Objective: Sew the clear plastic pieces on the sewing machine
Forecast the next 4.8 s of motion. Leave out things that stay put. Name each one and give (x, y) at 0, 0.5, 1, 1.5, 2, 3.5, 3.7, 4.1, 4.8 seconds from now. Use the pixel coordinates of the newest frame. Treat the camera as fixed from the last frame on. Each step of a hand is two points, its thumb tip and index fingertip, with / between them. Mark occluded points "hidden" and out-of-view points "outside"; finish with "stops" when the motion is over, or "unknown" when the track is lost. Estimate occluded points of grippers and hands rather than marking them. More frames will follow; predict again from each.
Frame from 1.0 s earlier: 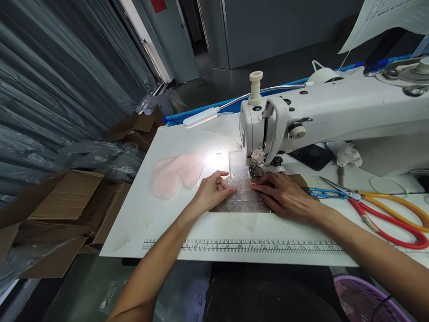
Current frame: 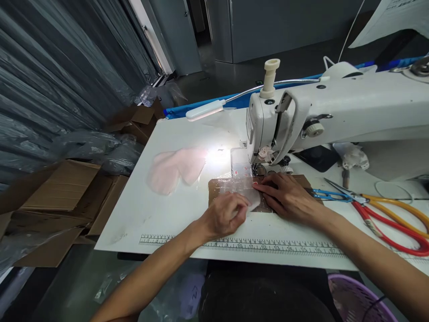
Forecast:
translucent pale pink piece: (244, 194) (244, 193) (244, 192) (244, 194) (246, 196) (246, 194) (248, 195) (249, 192) (248, 181)
left hand: (246, 211)/(247, 213) (258, 232)/(257, 213) (254, 223)/(251, 221) (258, 231)/(252, 218) (253, 189)/(251, 179) (254, 185)/(250, 174) (253, 187)/(249, 187) (252, 194)/(253, 187) (253, 185)/(251, 174)
right hand: (265, 197)/(253, 187) (265, 198)/(253, 187) (268, 199)/(253, 189) (272, 206)/(256, 202) (270, 204)/(254, 197) (268, 198)/(253, 187) (267, 198)/(253, 187) (266, 198)/(253, 184) (272, 190)/(261, 178)

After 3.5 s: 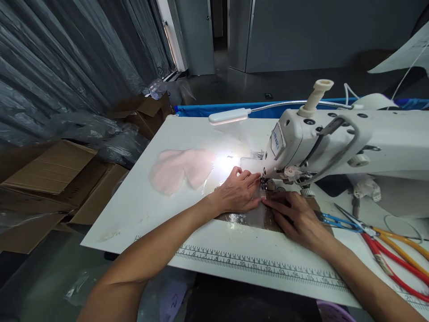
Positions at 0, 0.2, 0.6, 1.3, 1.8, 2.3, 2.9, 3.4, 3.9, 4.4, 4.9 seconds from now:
translucent pale pink piece: (253, 207) (255, 209) (257, 205) (258, 195) (258, 198) (259, 199) (260, 195) (258, 199) (260, 199) (259, 201) (259, 197)
left hand: (264, 199)/(259, 187) (262, 202)/(256, 200) (261, 209)/(261, 201) (263, 199)/(261, 187) (257, 212)/(255, 212) (259, 215)/(257, 211) (259, 202)/(264, 197) (259, 212)/(260, 212) (257, 211)/(259, 215) (256, 224)/(254, 218) (257, 222)/(256, 212)
right hand: (275, 215)/(262, 201) (275, 215)/(262, 201) (274, 215)/(262, 198) (282, 208)/(271, 194) (288, 205)/(277, 202) (282, 197)/(274, 197) (285, 198)/(274, 194) (278, 206)/(264, 193) (276, 205)/(263, 195) (275, 210)/(262, 200) (274, 205)/(262, 193)

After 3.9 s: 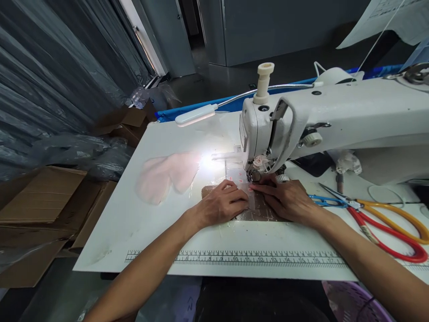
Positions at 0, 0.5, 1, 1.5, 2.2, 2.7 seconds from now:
translucent pale pink piece: (247, 192) (247, 194) (246, 190) (246, 189) (243, 184) (240, 181)
left hand: (245, 205)/(247, 208) (245, 218)/(244, 212) (246, 216)/(245, 206) (247, 211)/(249, 195) (245, 204)/(247, 185) (245, 198)/(245, 183)
right hand: (264, 195)/(250, 188) (263, 201)/(250, 192) (261, 196)/(249, 186) (264, 199)/(251, 189) (264, 198)/(251, 186) (275, 182)/(266, 182)

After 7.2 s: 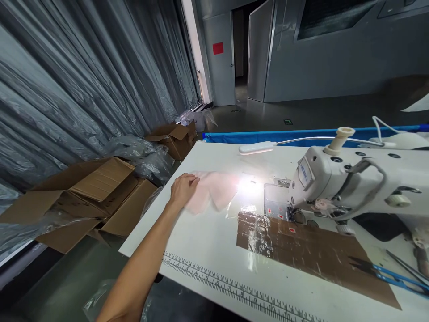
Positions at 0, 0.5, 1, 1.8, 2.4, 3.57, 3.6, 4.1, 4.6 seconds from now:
translucent pale pink piece: (203, 190) (201, 190) (219, 201) (295, 249) (289, 237) (298, 242) (298, 242) (305, 231) (274, 239)
left hand: (197, 181)/(199, 181) (196, 178)/(198, 178) (220, 201)/(222, 201) (284, 236)/(281, 240) (275, 216)/(268, 218) (277, 229)/(277, 222) (277, 229)/(277, 223) (281, 209)/(290, 210) (274, 217)/(268, 210)

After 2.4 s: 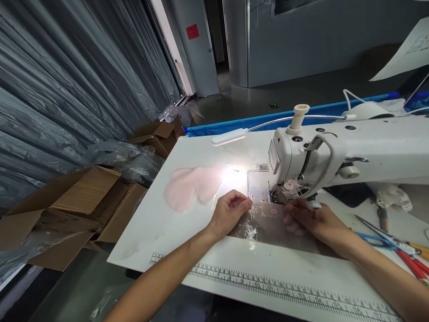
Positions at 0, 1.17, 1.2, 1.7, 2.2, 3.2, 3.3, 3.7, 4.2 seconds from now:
translucent pale pink piece: (268, 220) (277, 223) (277, 223) (283, 212) (255, 224) (260, 222) (260, 221) (260, 220) (261, 218)
left hand: (253, 202)/(249, 205) (257, 214)/(258, 208) (257, 214)/(258, 208) (262, 194)/(271, 194) (253, 204)/(250, 197) (266, 253)/(266, 247) (269, 255)/(268, 250) (266, 257)/(267, 251) (266, 255)/(274, 249)

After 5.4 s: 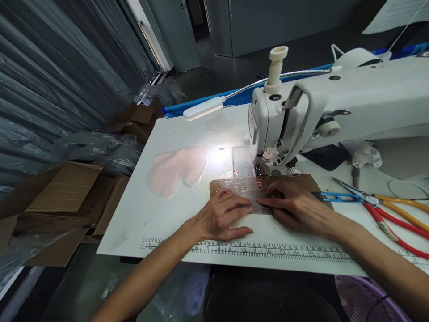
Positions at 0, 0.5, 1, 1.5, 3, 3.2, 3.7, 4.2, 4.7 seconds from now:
translucent pale pink piece: (245, 194) (249, 196) (250, 195) (250, 195) (251, 196) (251, 192) (252, 186) (250, 184) (254, 189)
left hand: (253, 229)/(252, 213) (257, 191)/(253, 180) (253, 184)/(255, 170) (253, 184)/(255, 170) (254, 188)/(254, 186) (254, 195)/(256, 189) (254, 191)/(255, 181) (256, 185)/(253, 175) (256, 205)/(255, 199)
right hand: (273, 210)/(256, 205) (273, 207)/(256, 200) (270, 199)/(256, 189) (272, 199)/(256, 188) (272, 200)/(257, 189) (271, 199)/(256, 188) (271, 198)/(257, 182) (271, 198)/(256, 183) (281, 188)/(269, 184)

